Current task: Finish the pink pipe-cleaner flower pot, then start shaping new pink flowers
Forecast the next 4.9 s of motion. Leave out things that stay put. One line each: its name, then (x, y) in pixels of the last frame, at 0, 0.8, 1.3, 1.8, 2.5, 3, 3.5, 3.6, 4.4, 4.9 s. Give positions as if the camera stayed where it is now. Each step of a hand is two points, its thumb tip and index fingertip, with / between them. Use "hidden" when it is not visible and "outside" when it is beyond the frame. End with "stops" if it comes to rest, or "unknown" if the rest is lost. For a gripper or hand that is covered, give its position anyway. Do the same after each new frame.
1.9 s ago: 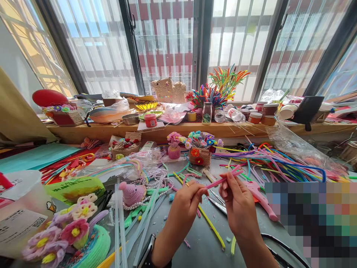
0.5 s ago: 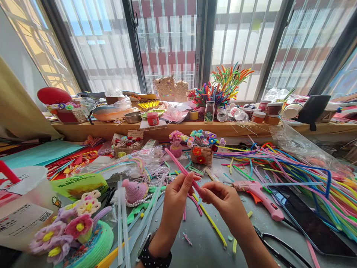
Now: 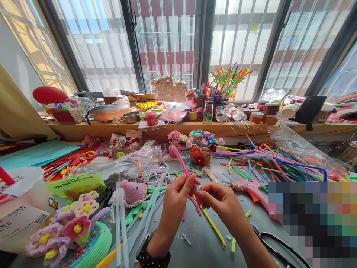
folded pink pipe cleaner: (185, 170) (215, 193) (195, 164) (187, 163) (180, 160) (185, 159) (192, 160) (199, 165) (218, 181) (195, 164)
large black-handled scissors: (257, 232) (257, 232) (257, 232) (254, 233) hidden hidden (227, 214) (228, 211) (241, 203) (258, 202)
left hand: (196, 176)/(200, 187) (222, 204)/(226, 222) (196, 178)/(200, 175) (187, 173)/(192, 170) (187, 172)/(189, 167) (189, 172)/(193, 174) (193, 173)/(198, 180) (197, 176)/(201, 185) (209, 190)/(217, 203) (190, 175)/(197, 179)
right hand: (198, 190)/(198, 200) (215, 180)/(211, 188) (250, 221)/(248, 211) (292, 267)/(269, 249) unknown

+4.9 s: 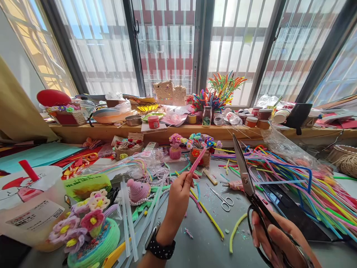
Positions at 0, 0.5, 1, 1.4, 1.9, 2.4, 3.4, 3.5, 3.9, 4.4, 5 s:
folded pink pipe cleaner: (196, 164) (198, 163) (207, 170) (201, 172) (212, 176) (212, 184) (198, 182) (199, 182) (198, 179) (196, 179) (194, 180)
large black-handled scissors: (252, 195) (248, 221) (248, 217) (250, 214) stops
left hand: (192, 174)/(199, 178) (200, 176)/(198, 177) (203, 180)/(203, 184) (193, 179)/(194, 184) (199, 180)/(201, 183) (203, 181)/(203, 183) (197, 176)/(195, 177) (196, 176)/(195, 177) (189, 172)/(190, 176) stops
right hand: (259, 222)/(249, 227) (256, 244)/(262, 248) (258, 224)/(249, 210) (203, 169)/(203, 176) (218, 169)/(212, 171) (218, 169)/(215, 171) (204, 185)/(202, 189) (204, 184)/(202, 189) (206, 176)/(205, 188) (199, 184)/(200, 177) (198, 187)/(193, 182)

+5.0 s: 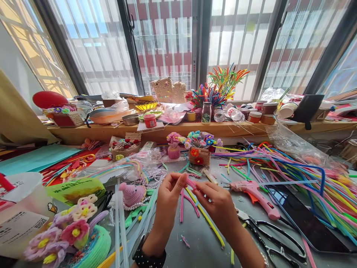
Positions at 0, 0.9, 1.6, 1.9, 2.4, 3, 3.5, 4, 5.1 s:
folded pink pipe cleaner: (190, 183) (189, 180) (202, 188) (202, 194) (194, 182) (186, 174) (196, 177) (201, 187) (196, 187)
left hand: (185, 175)/(185, 181) (184, 195)/(186, 199) (204, 190)/(197, 199) (206, 193)/(197, 205) (196, 179)/(197, 187) (183, 171)/(184, 173) (185, 173)/(186, 179) (193, 178)/(193, 180) (200, 183)/(199, 183)
right hand: (194, 190)/(189, 185) (204, 184)/(200, 177) (203, 178)/(202, 186) (216, 171)/(213, 174) (212, 172)/(212, 175) (215, 172)/(209, 178) (213, 174)/(206, 176) (215, 175)/(212, 176) (202, 187)/(195, 186)

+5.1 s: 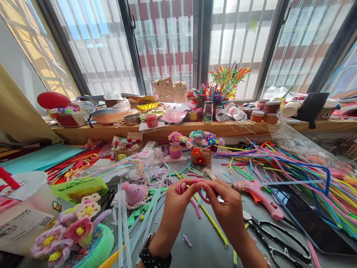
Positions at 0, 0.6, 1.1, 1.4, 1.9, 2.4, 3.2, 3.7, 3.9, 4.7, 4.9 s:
left hand: (202, 183)/(202, 182) (193, 178)/(195, 183) (197, 181)/(196, 180) (195, 180)/(194, 179) (193, 180)/(188, 189) (193, 178)/(188, 188) (188, 179)/(189, 178) (186, 179)/(189, 181) (188, 177)/(190, 184) (191, 174)/(190, 186) (192, 174)/(192, 186)
right hand: (204, 186)/(197, 186) (198, 190)/(194, 184) (204, 187)/(200, 190) (203, 187)/(200, 192) (194, 195)/(194, 187) (197, 189)/(198, 182) (202, 185)/(203, 183) (202, 186)/(204, 182) (203, 187)/(204, 183) (207, 182)/(207, 179) (213, 177)/(211, 180)

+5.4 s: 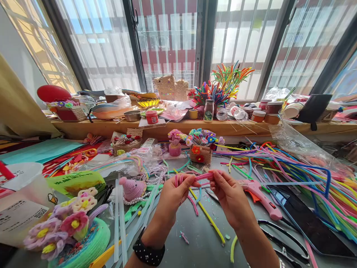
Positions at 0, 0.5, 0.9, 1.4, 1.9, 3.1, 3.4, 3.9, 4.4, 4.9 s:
folded pink pipe cleaner: (201, 178) (218, 171) (218, 172) (219, 170) (235, 165) (231, 165) (229, 166) (217, 180) (213, 184) (204, 196)
short straight pink pipe cleaner: hidden hidden hidden (190, 185) (208, 183) (211, 187) (205, 185) (197, 184) (197, 189) (194, 183)
short curved pink pipe cleaner: (193, 203) (193, 203) (196, 188) (176, 180) (183, 188) (191, 197) (181, 187) (168, 185) stops
left hand: (196, 174)/(199, 186) (183, 185)/(185, 186) (181, 193)/(187, 194) (197, 177)/(196, 182) (203, 187)/(200, 196) (211, 199)/(209, 195) (200, 183)/(203, 188) (194, 178)/(193, 173) (193, 178)/(192, 181) (189, 177)/(190, 181)
right hand: (215, 173)/(211, 172) (226, 168)/(222, 172) (227, 169)/(221, 173) (216, 170)/(210, 171) (230, 166)/(227, 170) (226, 168)/(225, 174) (228, 167)/(225, 173) (205, 181)/(206, 189) (202, 184)/(205, 196) (197, 191)/(192, 184)

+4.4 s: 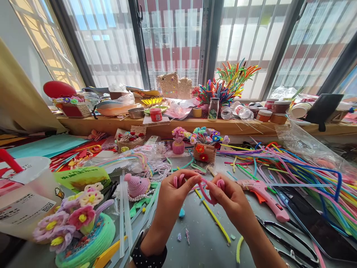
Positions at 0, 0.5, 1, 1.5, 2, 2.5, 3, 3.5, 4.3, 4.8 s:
folded pink pipe cleaner: (220, 183) (210, 195) (212, 195) (225, 186) (231, 184) (226, 189) (229, 186) (232, 185) (212, 190) (211, 182)
short straight pink pipe cleaner: (203, 188) (200, 182) (198, 179) (202, 172) (208, 169) (198, 179) (202, 177) (206, 179) hidden hidden
short curved pink pipe cleaner: (178, 181) (177, 183) (181, 186) (188, 191) (191, 188) (189, 181) (193, 178) (195, 187) hidden hidden
left hand: (200, 177)/(199, 179) (195, 175)/(196, 179) (192, 172)/(191, 178) (186, 164)/(187, 176) (188, 165)/(187, 180) (186, 163)/(196, 172) (204, 177)/(201, 175) (209, 183)/(208, 179) (199, 190)/(204, 188) (197, 183)/(200, 184)
right hand: (208, 183)/(212, 195) (203, 189)/(197, 182) (205, 187)/(199, 184) (212, 180)/(207, 185) (216, 176)/(207, 173) (209, 184)/(206, 186) (210, 179)/(209, 173) (218, 177)/(211, 172) (210, 187)/(202, 187) (221, 173)/(209, 170)

